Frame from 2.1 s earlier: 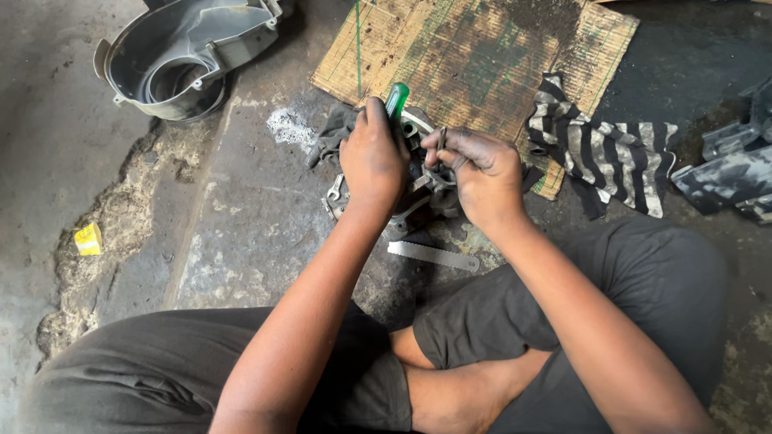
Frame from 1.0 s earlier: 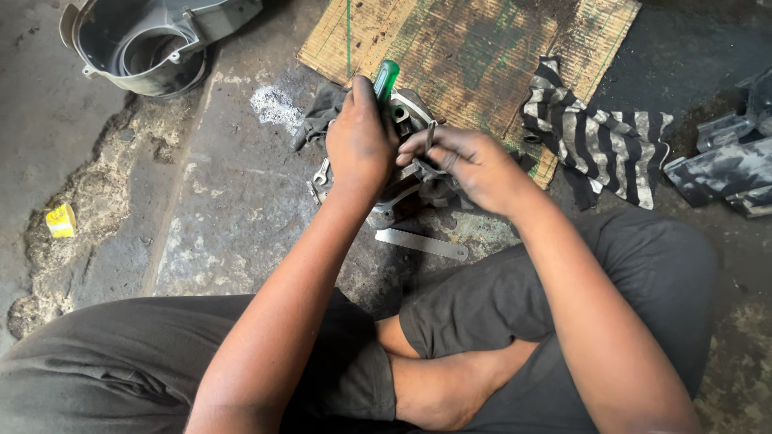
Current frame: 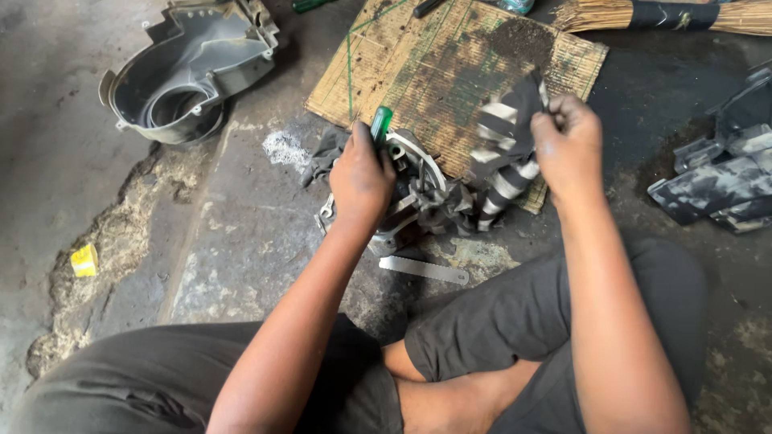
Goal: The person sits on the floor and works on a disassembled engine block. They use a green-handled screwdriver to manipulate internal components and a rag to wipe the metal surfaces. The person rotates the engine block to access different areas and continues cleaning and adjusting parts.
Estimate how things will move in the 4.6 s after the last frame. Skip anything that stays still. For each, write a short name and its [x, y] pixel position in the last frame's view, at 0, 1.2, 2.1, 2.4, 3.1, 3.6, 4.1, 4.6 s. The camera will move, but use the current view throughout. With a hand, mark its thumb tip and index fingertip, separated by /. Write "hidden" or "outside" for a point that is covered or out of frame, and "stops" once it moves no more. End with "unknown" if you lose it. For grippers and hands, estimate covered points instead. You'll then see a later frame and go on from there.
green-handled screwdriver: [379, 128] [388, 123] [403, 151] [427, 185] [394, 112] [378, 101] [363, 101] [377, 100]
metal engine block: [398, 193] [405, 190] [403, 211] [387, 205] [400, 192] stops
black-and-white striped rag: [509, 147] [430, 173] [531, 207] [525, 168] [520, 169] stops
dark greasy rag: [444, 205] [444, 205] [444, 205] [444, 205] [463, 182] [553, 158] [676, 103] [541, 207]
left hand: [382, 151]/[363, 136] [391, 145]/[373, 137] [409, 167]/[403, 141] [418, 199]/[432, 173] [412, 124]/[412, 136] [383, 102]/[393, 112] [383, 95]/[378, 117] [393, 96]/[390, 123]
right hand: [524, 116]/[526, 114] [416, 177]/[415, 178] [578, 118]/[564, 123] [533, 150]/[549, 140] [478, 139]/[474, 135] [576, 126]/[584, 101] [667, 96]/[693, 76] [565, 166]/[590, 145]

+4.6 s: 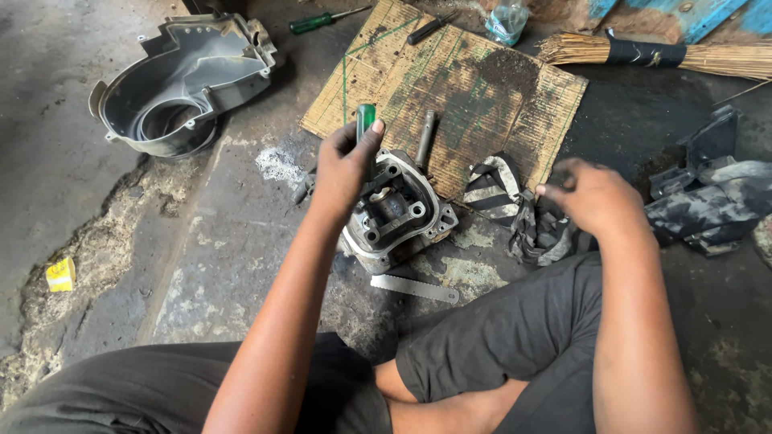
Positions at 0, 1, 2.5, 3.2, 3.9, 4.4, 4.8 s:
green-handled screwdriver: [365, 128] [313, 138] [354, 142] [393, 149] [401, 141] [403, 139] [357, 137]
black-and-white striped rag: [496, 193] [593, 141] [591, 144] hidden hidden hidden [570, 157]
left hand: [382, 124]/[378, 149] [328, 143]/[315, 133] [368, 148]/[350, 130] [344, 101]/[366, 98] [329, 95]/[359, 102] [327, 96]/[354, 103] [283, 96]/[307, 97]
right hand: [540, 192]/[561, 172] [604, 144]/[632, 144] [549, 177]/[551, 171] [582, 115]/[583, 119] [588, 119]/[586, 119] [579, 122]/[580, 119] [455, 170]/[459, 179]

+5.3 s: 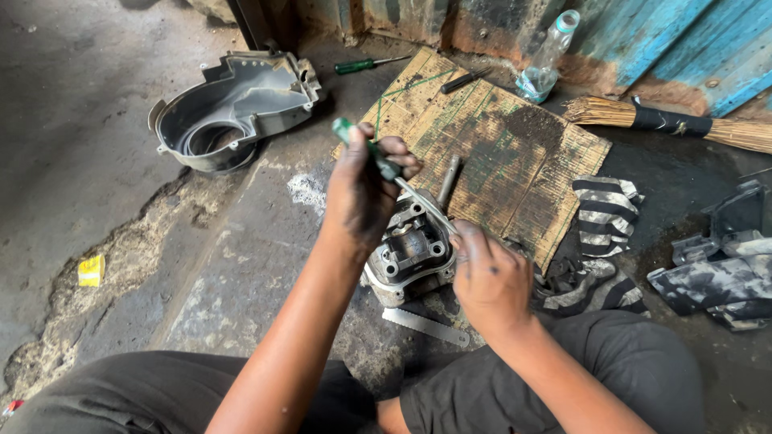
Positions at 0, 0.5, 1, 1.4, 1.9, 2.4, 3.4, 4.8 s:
green-handled screwdriver: [398, 181] [430, 197] [409, 171] [346, 146] [541, 261] [551, 228] [497, 262] [485, 277]
left hand: [351, 129]/[370, 134] [402, 144]/[422, 160] [416, 150]/[421, 152] [322, 102]/[351, 121] [516, 265]/[539, 247] [412, 269]/[432, 203] [402, 260]/[430, 193] [418, 263]/[437, 190]
right hand: [463, 237]/[457, 224] [465, 231]/[460, 259] [483, 221]/[483, 219] [486, 225]/[493, 223] [499, 231]/[493, 227] [542, 241]/[547, 223] [535, 274]/[534, 271] [516, 318]/[497, 288]

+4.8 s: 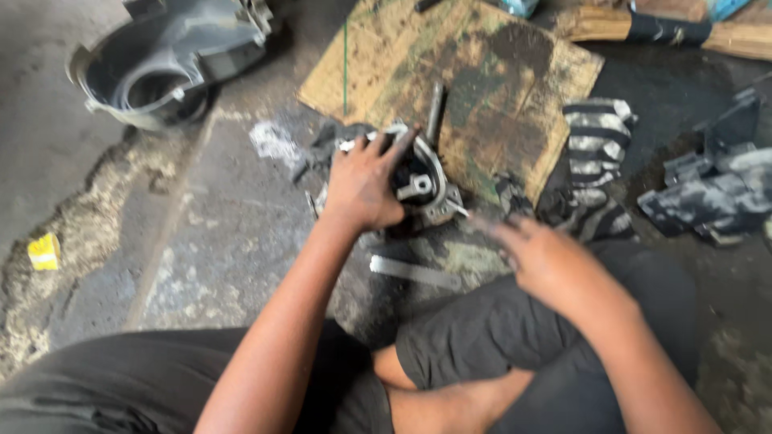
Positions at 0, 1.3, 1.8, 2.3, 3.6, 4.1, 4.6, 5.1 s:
green-handled screwdriver: [473, 218] [489, 216] [625, 141] [472, 210] [506, 191] [457, 171] [485, 182] [449, 177]
metal engine block: [392, 183] [387, 183] [377, 191] [382, 188] [377, 193] [371, 188] stops
left hand: [399, 211]/[414, 125] [398, 209]/[398, 121] [399, 197]/[387, 116] [405, 199]/[365, 112] [419, 191]/[363, 129] [410, 189]/[355, 124] [413, 192]/[360, 127] [414, 191]/[373, 140]
right hand: [508, 259]/[487, 229] [504, 226]/[504, 184] [622, 218]/[630, 208] [481, 228]/[471, 198] [489, 187]/[471, 175] [473, 192]/[472, 190] [479, 196]/[481, 195] [467, 212]/[465, 175]

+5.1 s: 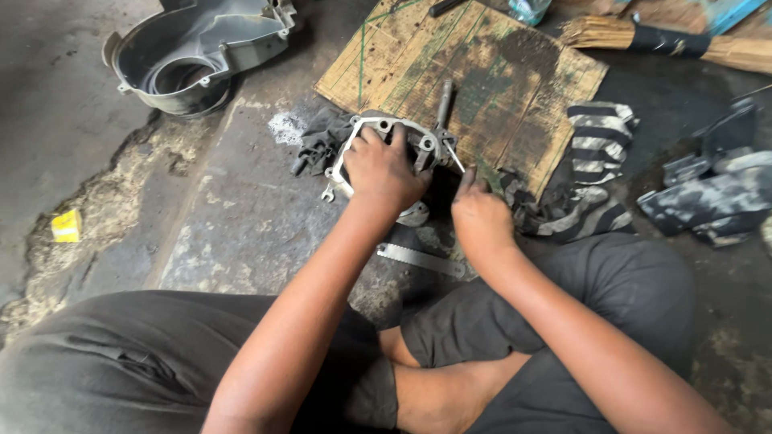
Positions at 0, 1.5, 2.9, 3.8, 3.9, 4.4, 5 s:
green-handled screwdriver: [461, 168] [461, 169] [459, 147] [463, 160] [483, 169] [519, 180] [501, 198]
metal engine block: [391, 166] [389, 162] [396, 170] [412, 173] [411, 175] [405, 178] [393, 171]
left hand: [428, 177]/[394, 127] [425, 168]/[393, 128] [438, 147]/[393, 134] [452, 157]/[389, 92] [453, 171]/[396, 97] [430, 195]/[417, 107] [362, 114]/[350, 91]
right hand: [475, 201]/[476, 167] [467, 178]/[463, 168] [473, 171]/[470, 168] [476, 178]/[470, 152] [483, 166]/[482, 140] [508, 152]/[497, 147] [494, 195]/[491, 132]

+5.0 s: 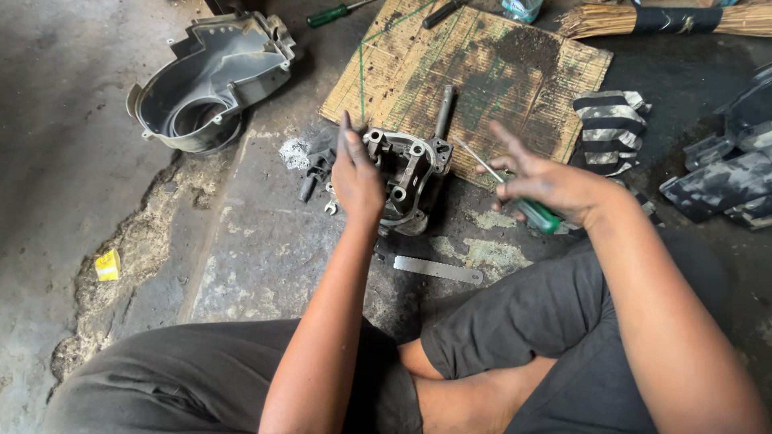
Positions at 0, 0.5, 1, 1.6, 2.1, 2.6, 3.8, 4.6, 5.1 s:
green-handled screwdriver: [509, 190] [474, 218] [474, 235] [442, 191] [428, 195] [418, 181] [439, 153] [447, 134] [421, 158]
metal engine block: [396, 178] [394, 174] [395, 174] [394, 173] [395, 168] [385, 173] [390, 163] [390, 138] [367, 174]
left hand: [356, 128]/[343, 106] [365, 130]/[361, 116] [378, 138]/[364, 119] [374, 140]/[362, 121] [346, 128]/[333, 111] [346, 133]/[351, 133] [342, 131]/[349, 135] [344, 110]/[337, 80] [326, 134]/[327, 110]
right hand: [500, 189]/[490, 125] [472, 225]/[450, 189] [469, 235]/[450, 202] [468, 225]/[441, 195] [429, 204]/[429, 196] [417, 185]/[419, 163] [469, 154]/[466, 151] [468, 141]/[467, 132] [447, 169]/[451, 162]

